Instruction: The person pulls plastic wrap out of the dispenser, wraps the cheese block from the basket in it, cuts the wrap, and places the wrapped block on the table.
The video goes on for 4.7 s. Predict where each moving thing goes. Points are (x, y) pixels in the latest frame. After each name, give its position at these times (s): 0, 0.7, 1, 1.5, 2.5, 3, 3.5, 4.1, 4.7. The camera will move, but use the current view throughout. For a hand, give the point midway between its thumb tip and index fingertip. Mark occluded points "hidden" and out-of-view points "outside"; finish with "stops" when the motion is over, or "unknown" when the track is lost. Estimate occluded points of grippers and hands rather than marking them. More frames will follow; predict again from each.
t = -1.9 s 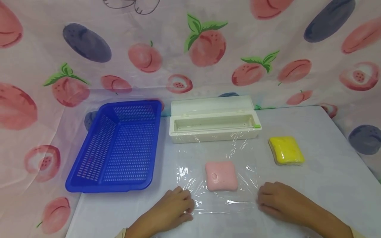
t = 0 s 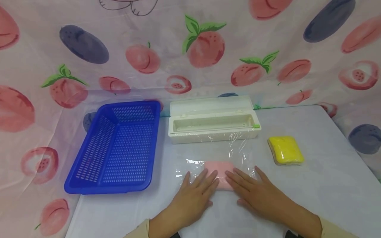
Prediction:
pink cheese block: (220, 175) (221, 175) (221, 180) (222, 172) (219, 147) (218, 146) (220, 147) (216, 145) (216, 145)
clear plastic wrap sheet: (217, 166) (217, 166) (218, 168) (219, 163) (218, 146) (218, 145) (222, 146) (216, 146) (216, 146)
left hand: (216, 190) (217, 176) (217, 173) (216, 172) (210, 144) (212, 143) (231, 128) (253, 127) (244, 124)
right hand: (233, 191) (227, 181) (228, 185) (228, 170) (223, 142) (223, 141) (253, 125) stops

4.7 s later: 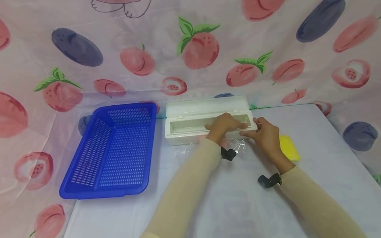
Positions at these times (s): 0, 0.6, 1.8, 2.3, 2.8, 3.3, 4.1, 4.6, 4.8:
pink cheese block: (213, 145) (213, 145) (213, 147) (213, 146) (219, 153) (224, 165) (219, 167) (217, 171) (219, 171)
clear plastic wrap sheet: (213, 146) (213, 146) (214, 147) (214, 146) (219, 152) (221, 168) (218, 176) stops
left hand: (240, 124) (214, 126) (203, 139) (213, 141) (218, 146) (218, 156) (211, 165) (210, 171) (209, 172)
right hand: (248, 127) (248, 128) (247, 126) (253, 129) (234, 166) (227, 163) (223, 162) (224, 165) (227, 164)

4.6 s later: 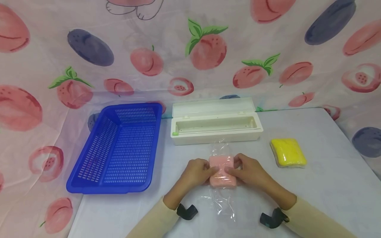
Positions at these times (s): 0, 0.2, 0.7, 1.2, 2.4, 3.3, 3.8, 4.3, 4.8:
clear plastic wrap sheet: (222, 177) (224, 178) (224, 176) (222, 170) (223, 169) (224, 168) (219, 167) (220, 170) (221, 180)
left hand: (215, 171) (214, 173) (216, 193) (226, 190) (221, 184) (218, 178) (223, 179) (223, 176) (223, 174)
right hand: (229, 166) (232, 165) (236, 175) (233, 184) (230, 179) (231, 179) (238, 176) (238, 176) (236, 179)

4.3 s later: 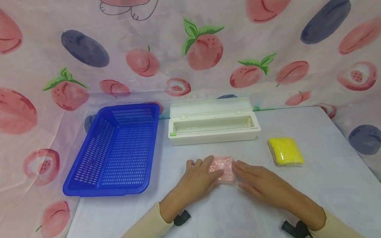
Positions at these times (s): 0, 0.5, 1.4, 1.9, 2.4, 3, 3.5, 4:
pink cheese block: (219, 170) (218, 173) (217, 171) (217, 171) (219, 171) (222, 185) (235, 165) (255, 152)
clear plastic wrap sheet: (218, 170) (220, 180) (217, 173) (217, 172) (219, 171) (222, 185) (235, 165) (255, 152)
left hand: (222, 176) (221, 174) (222, 191) (218, 181) (218, 180) (218, 188) (224, 158) (249, 152)
right hand: (236, 176) (234, 179) (227, 184) (228, 190) (226, 181) (228, 181) (245, 162) (264, 153)

